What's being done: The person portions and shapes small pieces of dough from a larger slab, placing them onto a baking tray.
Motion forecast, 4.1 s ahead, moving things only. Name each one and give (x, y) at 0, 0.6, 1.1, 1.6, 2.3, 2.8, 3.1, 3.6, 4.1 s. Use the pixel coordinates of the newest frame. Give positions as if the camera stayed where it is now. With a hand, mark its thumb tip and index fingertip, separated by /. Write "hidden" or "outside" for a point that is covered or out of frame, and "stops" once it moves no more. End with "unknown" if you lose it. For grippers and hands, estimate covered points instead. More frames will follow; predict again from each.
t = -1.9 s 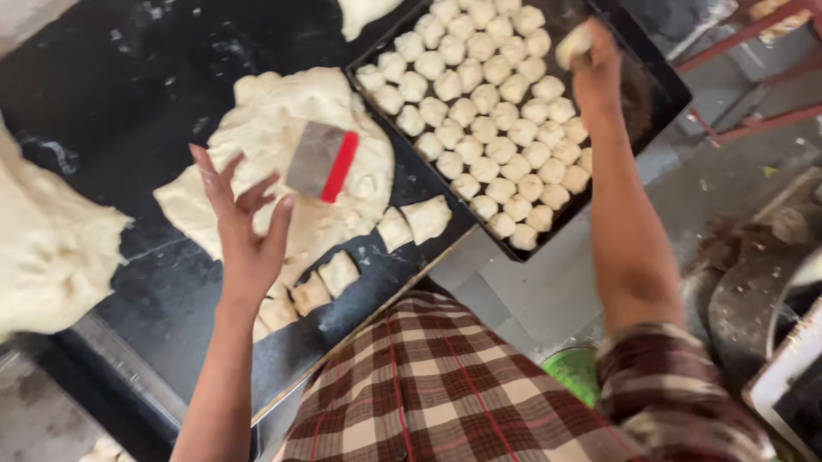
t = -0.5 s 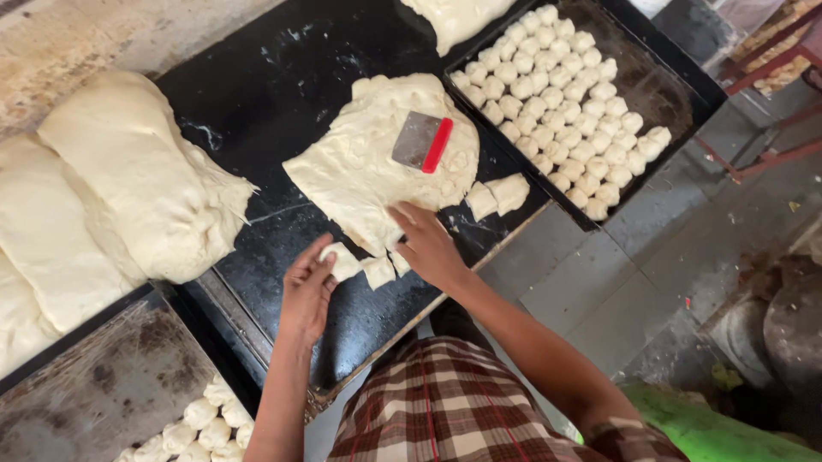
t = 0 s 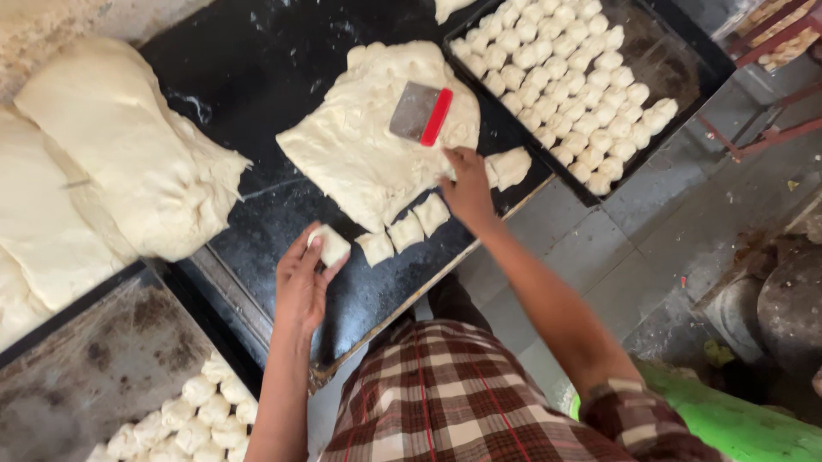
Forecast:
small dough piece: (329, 244) (386, 207) (445, 141) (501, 69) (584, 58) outside hidden hidden hidden
small dough piece: (488, 173) (488, 173) (488, 173) (488, 173) (488, 173) (488, 173) (488, 173) (416, 158) (334, 180)
left hand: (320, 238)/(323, 222) (393, 212)/(392, 181) (423, 171)/(432, 143) (475, 88)/(473, 70) (554, 88)/(565, 67) (596, 30)/outside (471, 90)/(459, 68) (412, 178)/(392, 130) (336, 215)/(327, 177)
right hand: (441, 174)/(441, 147) (407, 210)/(409, 196) (450, 152)/(439, 129) (515, 134)/(513, 96) (563, 75)/(568, 62) (693, 18)/outside (619, 67)/(620, 45) (431, 148)/(423, 116) (348, 187)/(328, 140)

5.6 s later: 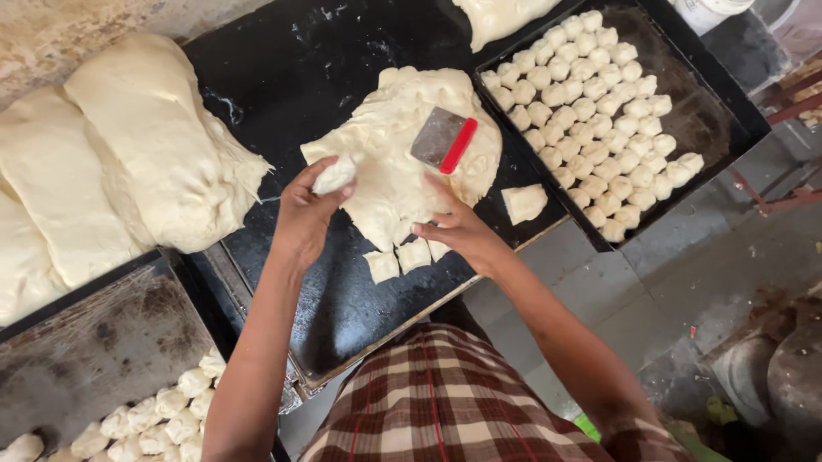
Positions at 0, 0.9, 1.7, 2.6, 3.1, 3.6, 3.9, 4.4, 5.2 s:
small dough piece: (334, 176) (457, 134) (569, 138) hidden hidden hidden hidden hidden hidden
small dough piece: (381, 266) (381, 266) (381, 266) (369, 266) (356, 237) (345, 238) (322, 235) (265, 217) (392, 202)
left hand: (349, 192)/(341, 168) (453, 132)/(449, 109) (571, 152)/(576, 112) (390, 286)/(394, 262) (348, 244)/(350, 223) (329, 254)/(333, 228) (304, 249)/(310, 219) (262, 227)/(251, 212) (389, 208)/(403, 183)
right hand: (417, 230)/(425, 183) (464, 196)/(459, 191) (602, 132)/(586, 112) (509, 173)/(500, 165) (400, 232)/(398, 196) (346, 245)/(334, 228) (324, 254)/(303, 240) (337, 274)/(330, 265) (404, 227)/(397, 213)

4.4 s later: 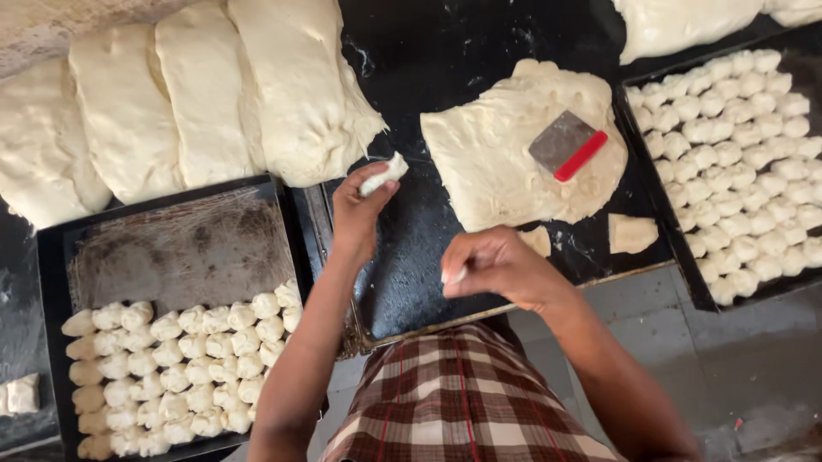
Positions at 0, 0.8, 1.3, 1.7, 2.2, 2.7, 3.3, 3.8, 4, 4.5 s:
small dough piece: (383, 176) (528, 200) (661, 224) outside hidden hidden hidden hidden hidden hidden
small dough piece: (471, 251) (471, 251) (471, 251) (471, 251) (460, 237) (448, 199) (449, 164) (499, 193) (526, 184) (610, 240)
left hand: (394, 183)/(389, 166) (535, 204)/(554, 184) (696, 179)/(682, 145) (582, 207)/(583, 167) (484, 237)/(484, 224) (467, 211)/(469, 182) (461, 176)/(467, 161) (509, 188)/(512, 166) (541, 181)/(558, 157) (646, 196)/(657, 181)
right hand: (458, 251)/(449, 240) (548, 227)/(553, 211) (746, 228)/(771, 198) outside (517, 238)/(506, 221) (483, 242)/(484, 207) (488, 283)/(482, 271) (532, 202)/(534, 190) (551, 214)/(556, 195) (653, 224)/(700, 181)

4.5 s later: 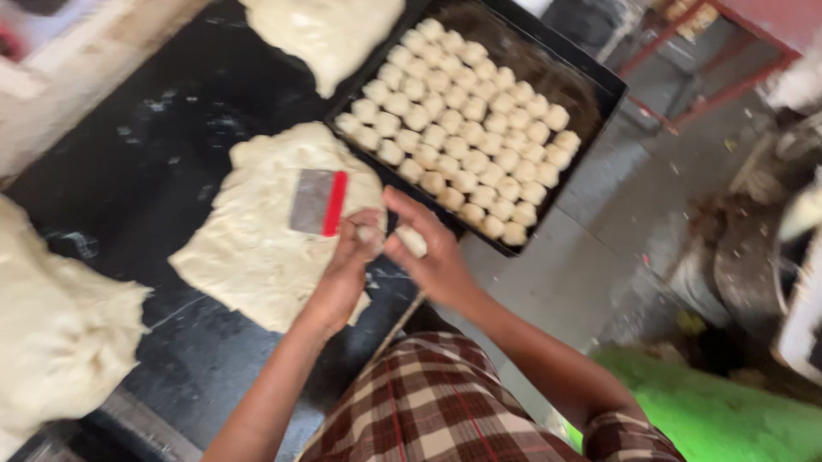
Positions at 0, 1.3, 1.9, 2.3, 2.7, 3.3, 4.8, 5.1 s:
small dough piece: (358, 307) (329, 300) (281, 306) (287, 295) (310, 283) (360, 217) hidden hidden
small dough piece: (421, 228) (421, 228) (421, 228) (421, 228) (421, 228) (421, 228) (306, 282) (304, 320)
left hand: (363, 232)/(375, 202) (303, 328)/(275, 286) (255, 361)/(238, 337) (273, 325)/(261, 308) (287, 321)/(246, 269) (353, 226)/(364, 187) (285, 294)/(290, 279) (262, 359)/(262, 323)
right hand: (375, 258)/(376, 208) (301, 296)/(282, 292) (254, 337)/(239, 317) (319, 345)/(313, 302) (299, 336)/(285, 302) (361, 202)/(352, 162) (310, 330)/(290, 319) (280, 333)/(268, 310)

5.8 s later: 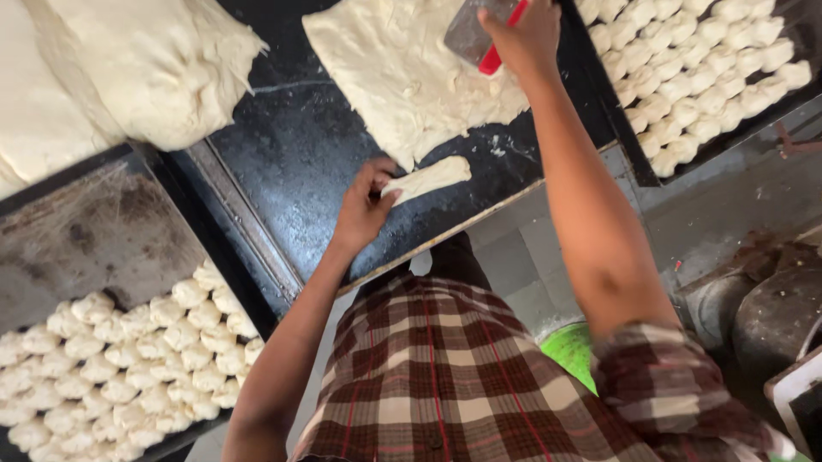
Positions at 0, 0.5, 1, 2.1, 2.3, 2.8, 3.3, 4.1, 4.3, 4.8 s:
metal dough scraper with red handle: (483, 31) (438, 178) (442, 74) stops
small dough piece: (424, 180) (405, 188) (385, 165) (538, 90) (565, 75) (627, 38) outside hidden hidden hidden
small dough offcut: hidden (448, 202) (448, 202) (448, 202) (448, 202) (448, 202) (448, 202) (367, 141) (394, 145) (457, 163)
left hand: (399, 191)/(390, 173) (400, 195)/(386, 160) (382, 178)/(372, 110) (545, 105)/(580, 70) (598, 77)/(645, 33) (681, 40)/outside (542, 120)/(545, 67) (362, 149)/(359, 124) (393, 158)/(378, 122) (450, 175)/(452, 121)
right hand: (484, 18)/outside (432, 157)/(450, 134) (402, 191)/(398, 170) (598, 110)/(607, 82) (664, 45)/(670, 10) (703, 10)/outside outside (446, 154)/(440, 132) (445, 199)/(439, 184) (470, 165)/(472, 138)

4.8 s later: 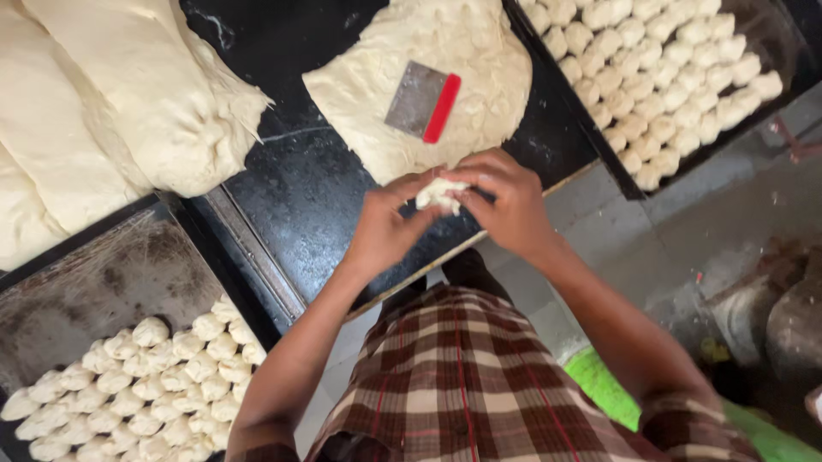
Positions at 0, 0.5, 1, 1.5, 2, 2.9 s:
metal dough scraper with red handle: (423, 101) (423, 101) (423, 101) (423, 101) (423, 101) (361, 78)
small dough offcut: (441, 195) (459, 171) (554, 138) (629, 71) outside hidden
left hand: (434, 205)/(431, 160) (456, 192)/(464, 174) (543, 146)/(546, 118) (602, 112)/(620, 66) (623, 38)/outside (314, 188)/(289, 162)
right hand: (450, 196)/(449, 173) (469, 179)/(465, 152) (555, 155)/(568, 112) (633, 78)/(640, 18) outside (363, 96)/(366, 47)

